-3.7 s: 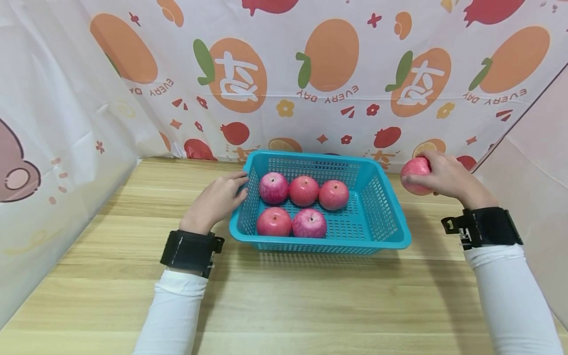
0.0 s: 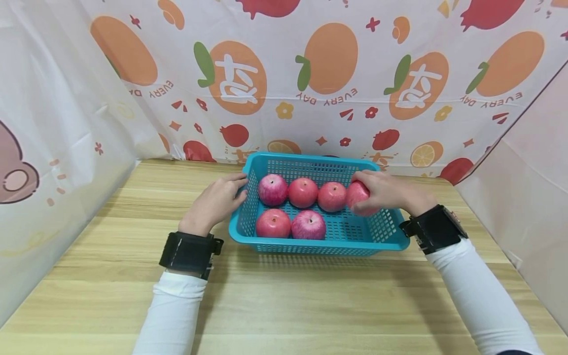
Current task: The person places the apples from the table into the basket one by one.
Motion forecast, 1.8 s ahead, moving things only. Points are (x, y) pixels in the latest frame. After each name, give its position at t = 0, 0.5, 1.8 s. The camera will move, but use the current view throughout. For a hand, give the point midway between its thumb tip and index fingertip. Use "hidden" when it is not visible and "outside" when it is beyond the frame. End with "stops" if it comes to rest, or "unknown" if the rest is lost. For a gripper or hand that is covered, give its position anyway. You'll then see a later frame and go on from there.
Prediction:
red apple: (360, 198) (357, 202) (353, 214)
right hand: (337, 198) (333, 201) (327, 214)

